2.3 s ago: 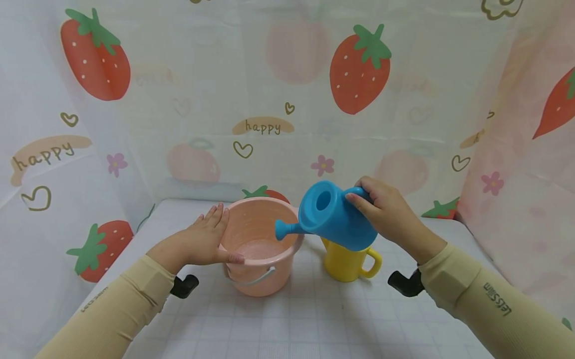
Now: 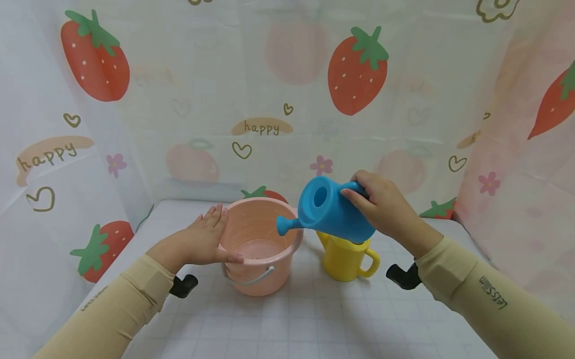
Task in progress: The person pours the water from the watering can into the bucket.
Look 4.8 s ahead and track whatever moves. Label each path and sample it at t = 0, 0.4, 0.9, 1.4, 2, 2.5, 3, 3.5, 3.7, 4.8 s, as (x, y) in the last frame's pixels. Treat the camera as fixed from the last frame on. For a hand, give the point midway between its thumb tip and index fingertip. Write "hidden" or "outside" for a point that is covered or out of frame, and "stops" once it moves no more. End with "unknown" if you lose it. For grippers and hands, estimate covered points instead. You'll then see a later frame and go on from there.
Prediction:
blue watering can: (336, 209) (335, 210) (333, 209) (333, 208) (331, 206) (330, 206) (330, 206) (327, 207) stops
right hand: (338, 192) (335, 193) (333, 193) (333, 193) (332, 192) (330, 192) (329, 193) (327, 195) (326, 195) (321, 195)

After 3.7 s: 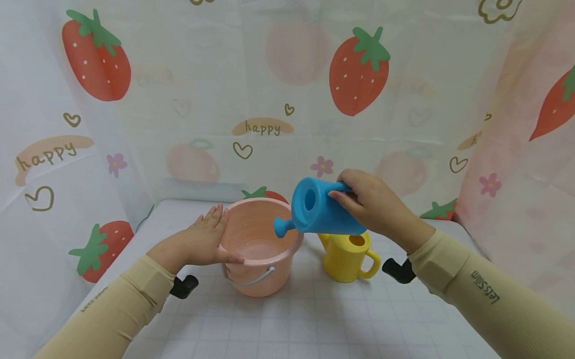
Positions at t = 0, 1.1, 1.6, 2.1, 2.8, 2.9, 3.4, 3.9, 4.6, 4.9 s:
blue watering can: (329, 207) (325, 207) (322, 209) (317, 210) (313, 209) (314, 209) (313, 209) (313, 205) stops
right hand: (327, 195) (322, 196) (319, 199) (314, 201) (313, 203) stops

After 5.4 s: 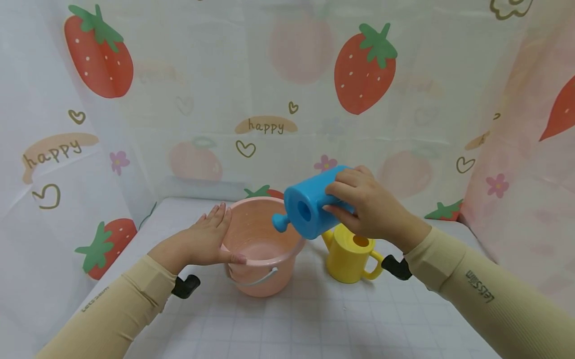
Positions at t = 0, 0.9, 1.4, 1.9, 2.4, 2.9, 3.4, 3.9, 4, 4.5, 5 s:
blue watering can: (320, 203) (337, 208) (345, 212) (346, 220) (347, 222) (355, 222) (383, 224) (408, 237) (412, 241) (427, 253) (440, 263)
right hand: (320, 205) (344, 195) (359, 195) (366, 200) (369, 202) (379, 204) (406, 209) (429, 222) (432, 225) (448, 243) (461, 253)

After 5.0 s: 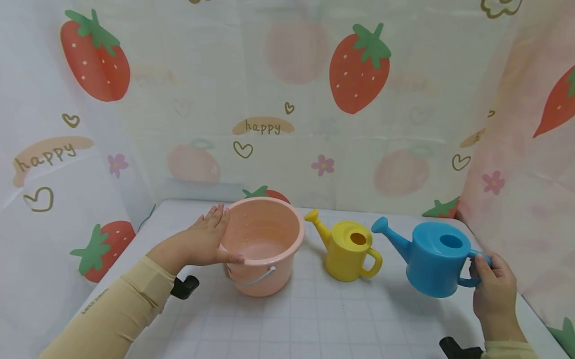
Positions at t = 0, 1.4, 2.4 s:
blue watering can: (437, 259) (431, 272) (432, 275)
right hand: (457, 250) (452, 266) (452, 271)

